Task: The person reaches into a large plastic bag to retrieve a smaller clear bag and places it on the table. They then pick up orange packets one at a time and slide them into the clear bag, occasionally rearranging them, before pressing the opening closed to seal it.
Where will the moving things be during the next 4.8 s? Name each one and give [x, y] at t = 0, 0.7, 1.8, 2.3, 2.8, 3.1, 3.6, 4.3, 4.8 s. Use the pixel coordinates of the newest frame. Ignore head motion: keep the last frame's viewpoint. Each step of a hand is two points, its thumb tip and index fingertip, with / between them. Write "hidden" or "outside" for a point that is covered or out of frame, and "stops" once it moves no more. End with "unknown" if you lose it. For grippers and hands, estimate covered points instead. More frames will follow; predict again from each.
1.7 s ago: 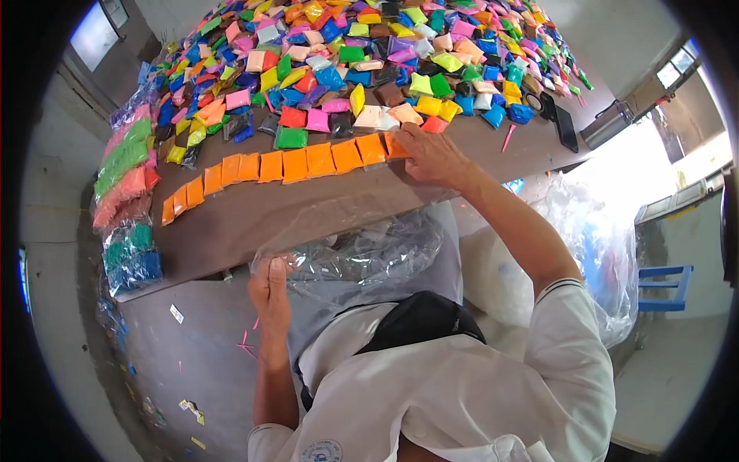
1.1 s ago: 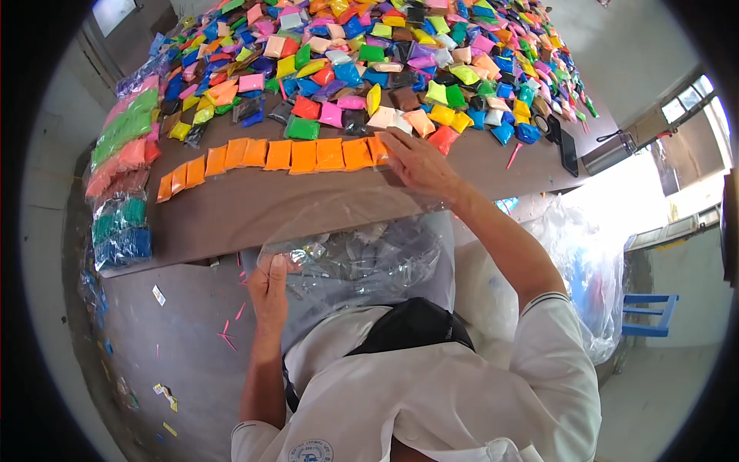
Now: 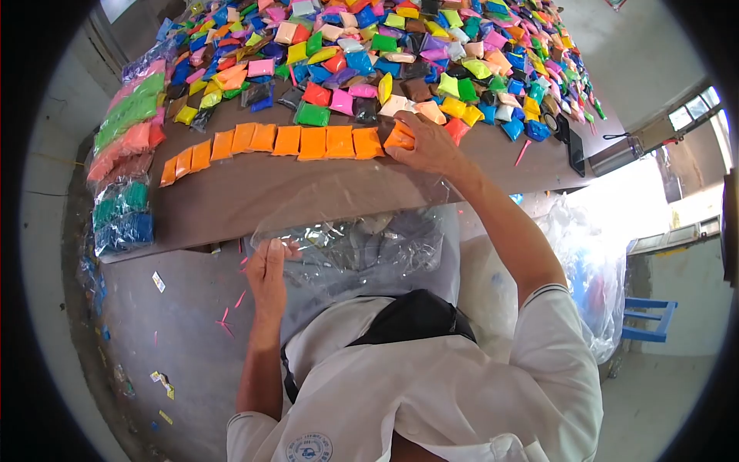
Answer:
clear plastic bag: [352, 233] [343, 222] [341, 212] [372, 190] [347, 183] [341, 184] [337, 190] [324, 186] [322, 188]
pair of orange packets: [400, 137] [370, 227] [337, 220] [325, 179] [313, 197] [306, 202] [303, 205] [291, 210] [297, 214]
left hand: [274, 243]/[288, 254] [294, 203]/[311, 217] [299, 191]/[315, 204] [268, 158]/[293, 169] [256, 171]/[280, 184] [257, 171]/[279, 186] [264, 202]/[277, 199] [263, 195]/[275, 191] [260, 197]/[275, 193]
right hand: [395, 147]/[400, 119] [368, 241]/[376, 205] [330, 234]/[353, 210] [328, 198]/[334, 167] [325, 229]/[315, 196] [320, 227]/[311, 202] [313, 228]/[316, 209] [305, 233]/[305, 210] [317, 231]/[317, 208]

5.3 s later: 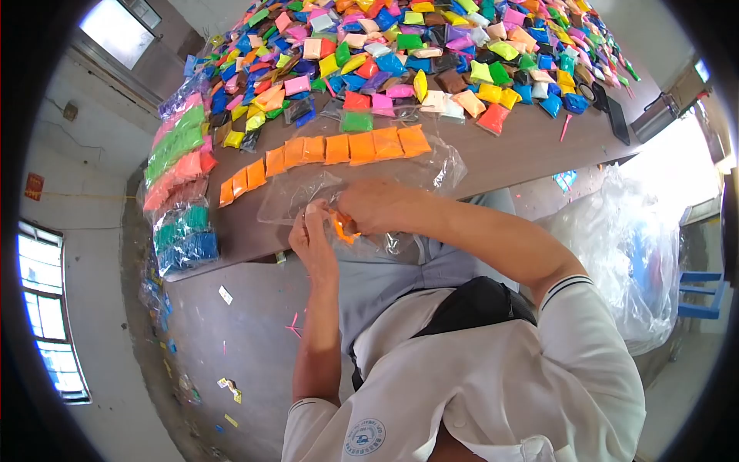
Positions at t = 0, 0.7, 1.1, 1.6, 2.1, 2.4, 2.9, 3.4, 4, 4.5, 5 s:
pair of orange packets: [344, 229] [346, 229] [351, 230] [352, 232] [353, 237] [355, 236] [353, 231] [371, 219] [366, 219] stops
pair of orange packets: [400, 142] [400, 142] [399, 143] [383, 141] [399, 137] [414, 136] [475, 95] [366, 171] [381, 199] [380, 205] [378, 205]
left hand: [310, 208]/[325, 204] [303, 218]/[320, 222] [309, 220]/[324, 225] [312, 218]/[326, 217] [316, 220]/[330, 222] [318, 219]/[334, 225] [317, 209]/[333, 220] [330, 197]/[346, 206] [326, 192]/[345, 199] [325, 194]/[342, 198] [326, 201]/[344, 210]
right hand: [357, 231]/[360, 220] [458, 121]/[442, 123] [420, 149]/[408, 131] [393, 148]/[380, 123] [404, 155]/[394, 126] [419, 155]/[410, 127] [481, 102]/[467, 81] [368, 190]/[384, 170] [372, 189]/[392, 190] [381, 198]/[381, 190] [436, 26]/[418, 36]

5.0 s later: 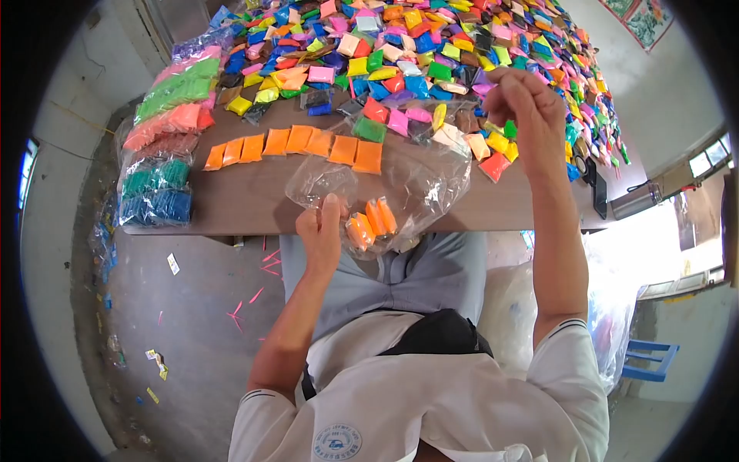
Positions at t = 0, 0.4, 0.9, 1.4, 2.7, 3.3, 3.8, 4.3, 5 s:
clear plastic bag: [381, 187] [377, 192] [369, 180] [369, 182] [369, 188] [373, 190] [375, 189] [384, 183] [394, 160]
pair of orange packets: [360, 231] [357, 233] [345, 224] [342, 222] [345, 232] [348, 231] [353, 226] [368, 213] [370, 183]
pair of orange packets: [381, 216] [376, 216] [365, 214] [364, 214] [366, 224] [370, 223] [374, 220] [389, 208] [393, 175]
pair of orange packets: [356, 154] [356, 154] [356, 154] [358, 154] [406, 136] [428, 158] [497, 150] [416, 181] [414, 171]
left hand: [330, 197]/[343, 211] [323, 201]/[336, 217] [318, 189]/[329, 200] [318, 187]/[329, 194] [318, 196]/[329, 211] [320, 192]/[329, 211] [326, 188]/[335, 207] [342, 172]/[353, 187] [352, 144]/[361, 157]
right hand: [509, 77]/[486, 78] [403, 126]/[398, 125] [387, 157]/[367, 135] [375, 165]/[353, 139] [402, 140]/[411, 119] [427, 170]/[432, 142] [484, 154]/[524, 120] [417, 181]/[416, 161] [418, 180]/[413, 155]

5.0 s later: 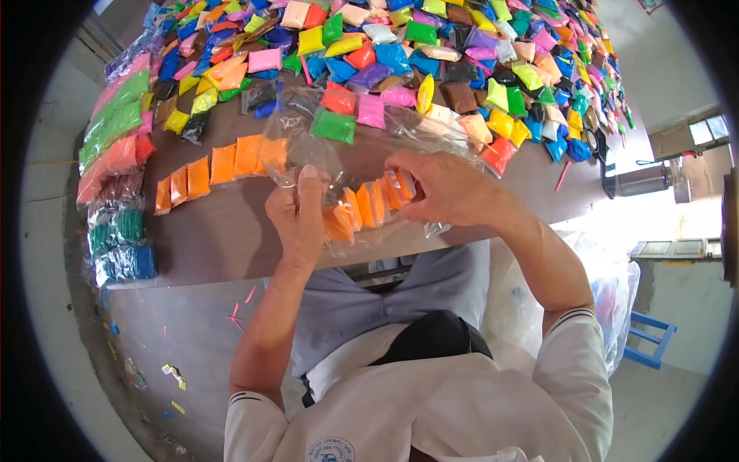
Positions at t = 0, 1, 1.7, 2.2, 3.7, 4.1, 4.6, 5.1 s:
clear plastic bag: [369, 182] [360, 178] [349, 196] [344, 200] [370, 184] stops
pair of orange packets: [369, 204] [366, 207] [376, 207] [373, 208] [386, 211] stops
pair of orange packets: [397, 188] [393, 194] [402, 200] [396, 209] [421, 204] [419, 206] [421, 197] [422, 198]
orange packet: [273, 156] [273, 156] [271, 157] [245, 144] [398, 157] [405, 171] [386, 142] [393, 136]
orange packet: [248, 156] [248, 156] [248, 156] [247, 166] [402, 169] [403, 179] [387, 162] [384, 178]
left hand: [309, 172]/[325, 183] [312, 179]/[327, 195] [326, 182]/[327, 194] [321, 181]/[320, 205] [320, 183]/[333, 197] stops
right hand: [404, 209]/[395, 169] [400, 165]/[392, 148] [263, 169]/[266, 143] [249, 170]/[244, 140] [404, 183]/[406, 155] [409, 190]/[409, 169] [380, 162]/[386, 135] [379, 155]/[383, 127]

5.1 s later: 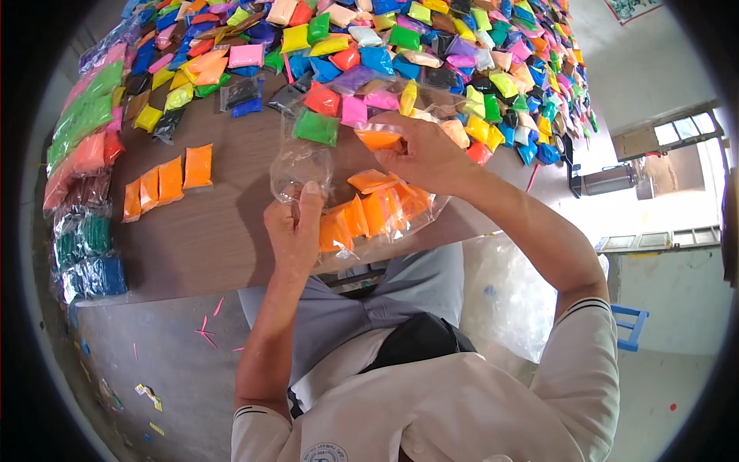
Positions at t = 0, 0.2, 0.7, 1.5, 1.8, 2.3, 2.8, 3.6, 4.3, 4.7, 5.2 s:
clear plastic bag: [358, 187] [358, 186] [355, 184] [358, 187] [358, 189] [357, 189] [357, 190] [357, 195] [361, 206] [364, 211] [367, 213]
pair of orange packets: [376, 213] [379, 213] [376, 215] [377, 212] [379, 213] [379, 213] [378, 213] [379, 212] [383, 219] [385, 225] [378, 242]
pair of orange packets: [411, 201] [412, 201] [408, 210] [410, 201] [414, 205] [414, 203] [408, 200] [412, 201] [416, 206] [420, 213] [420, 231]
orange packet: [379, 139] [376, 147] [364, 171] [374, 145] [390, 158] [378, 166] [364, 154] [366, 171] [405, 166] [406, 178] [403, 201]
orange packet: [371, 181] [369, 183] [372, 185] [377, 168] [393, 179] [381, 180] [382, 165] [369, 180] [410, 183] hidden hidden
right hand: [372, 157]/[373, 130] [379, 166]/[374, 130] [395, 192]/[368, 158] [397, 173]/[398, 146] [409, 178]/[396, 151] [393, 181]/[380, 151] [403, 163]/[395, 150] [384, 180]/[369, 157] [421, 177]/[411, 163] [413, 197]/[415, 171] [395, 194]/[382, 186]

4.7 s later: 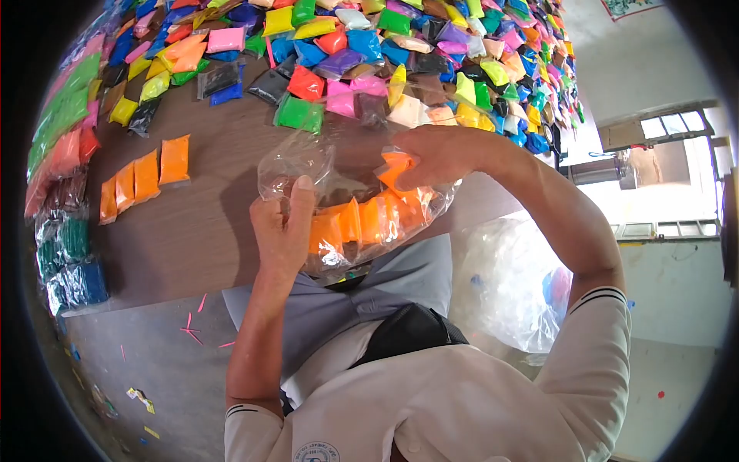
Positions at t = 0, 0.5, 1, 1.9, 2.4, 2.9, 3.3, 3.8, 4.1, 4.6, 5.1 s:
clear plastic bag: [352, 203] [356, 205] [348, 212] [331, 203] [332, 196] [329, 198] [334, 202] [338, 202] [336, 203] stops
pair of orange packets: [329, 229] [327, 233] [318, 238] [296, 230] [304, 233] stops
pair of orange packets: [375, 218] [368, 237] [356, 247] [338, 240] [353, 221] [353, 224] [348, 237] [355, 232] stops
pair of orange packets: [412, 206] [412, 224] [408, 223] [398, 221] [393, 213] [392, 216] [377, 235] [386, 223] [381, 226] [383, 223] [387, 222]
orange packet: [396, 167] [394, 192] [362, 192] [354, 199] [391, 187] [391, 184] [367, 189] [358, 185] [349, 186] [320, 177] [338, 179]
orange packet: hidden hidden hidden hidden [363, 193] [357, 190] [339, 190] [335, 184] [322, 181] [343, 199] [357, 197]
left hand: [303, 180]/[315, 194] [301, 180]/[313, 193] [286, 181]/[302, 192] [247, 177]/[270, 194] [250, 177]/[277, 188] [256, 177]/[281, 187] [258, 176]/[283, 187] [262, 178]/[282, 183] [263, 177]/[282, 184] [263, 179]/[281, 196] [262, 179]/[282, 188]
right hand: [404, 188]/[404, 160] [386, 186]/[370, 176] [360, 178]/[343, 180] [347, 178]/[343, 203] [382, 179]/[386, 172] [384, 168]/[387, 181] [365, 168]/[359, 191] [358, 163]/[354, 179] [347, 166]/[343, 178] [326, 166]/[333, 181] [339, 167]/[348, 179]

